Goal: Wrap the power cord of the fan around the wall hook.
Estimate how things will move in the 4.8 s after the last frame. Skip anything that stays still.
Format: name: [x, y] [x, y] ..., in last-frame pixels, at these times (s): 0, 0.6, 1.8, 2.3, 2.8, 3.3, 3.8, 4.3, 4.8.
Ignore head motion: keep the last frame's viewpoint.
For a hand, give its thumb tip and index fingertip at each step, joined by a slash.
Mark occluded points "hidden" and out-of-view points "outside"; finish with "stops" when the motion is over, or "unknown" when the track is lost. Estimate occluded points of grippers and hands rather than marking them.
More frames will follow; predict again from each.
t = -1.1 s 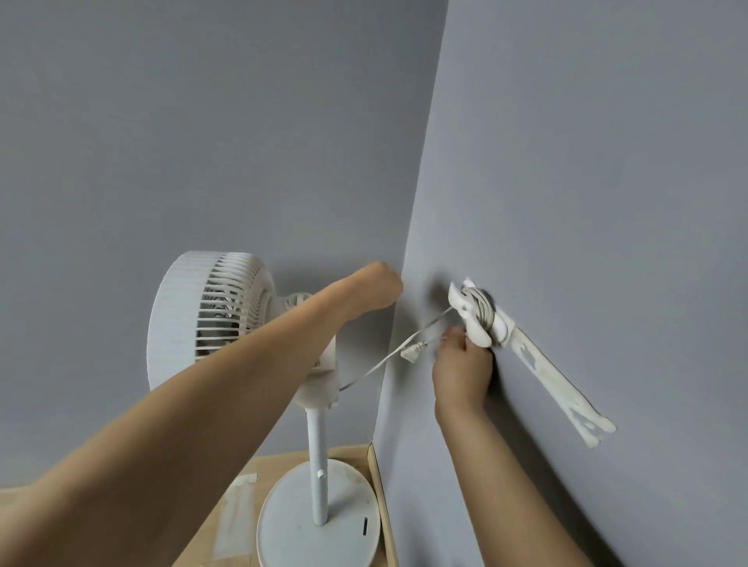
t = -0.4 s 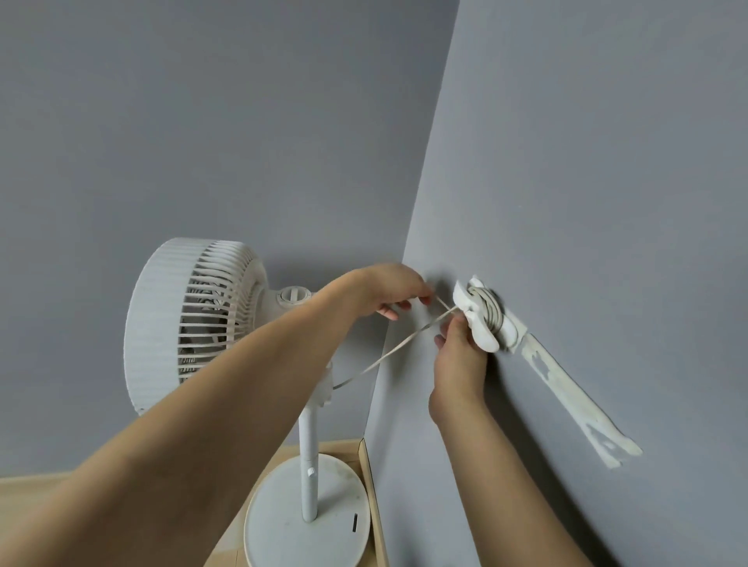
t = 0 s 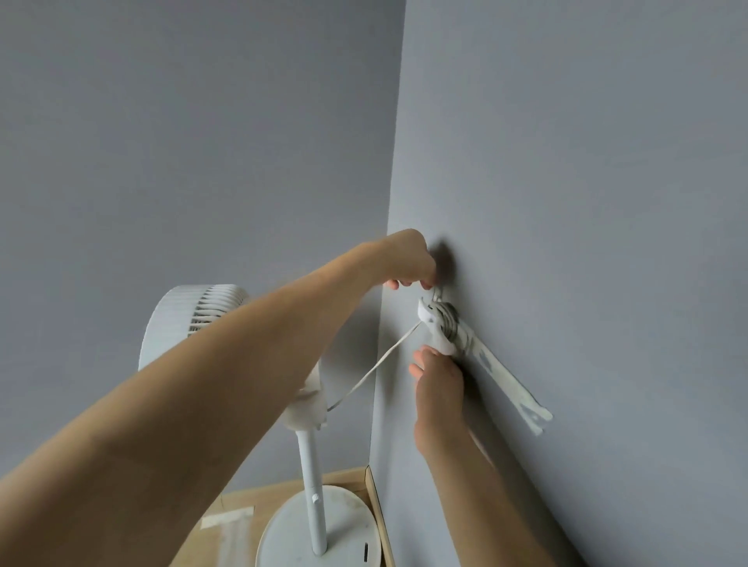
white fan power cord with plug: [438, 306] [453, 331] [434, 300] [427, 303] [435, 297] [458, 333] [450, 332] [457, 336] [454, 344]
left hand: [429, 283]/[420, 282] [450, 297]/[433, 302] [425, 264]/[426, 269] [413, 258]/[411, 267] [433, 251]/[430, 259] [449, 328]/[463, 316] [425, 307]/[458, 318] [424, 308]/[453, 323] [413, 316]/[452, 333]
right hand: [422, 352]/[417, 348] [432, 383]/[432, 386] [437, 322]/[423, 335] [441, 301]/[420, 318] [446, 302]/[423, 326] [446, 345]/[436, 341] [466, 344]/[437, 347] [469, 352]/[437, 350] [444, 357]/[419, 349]

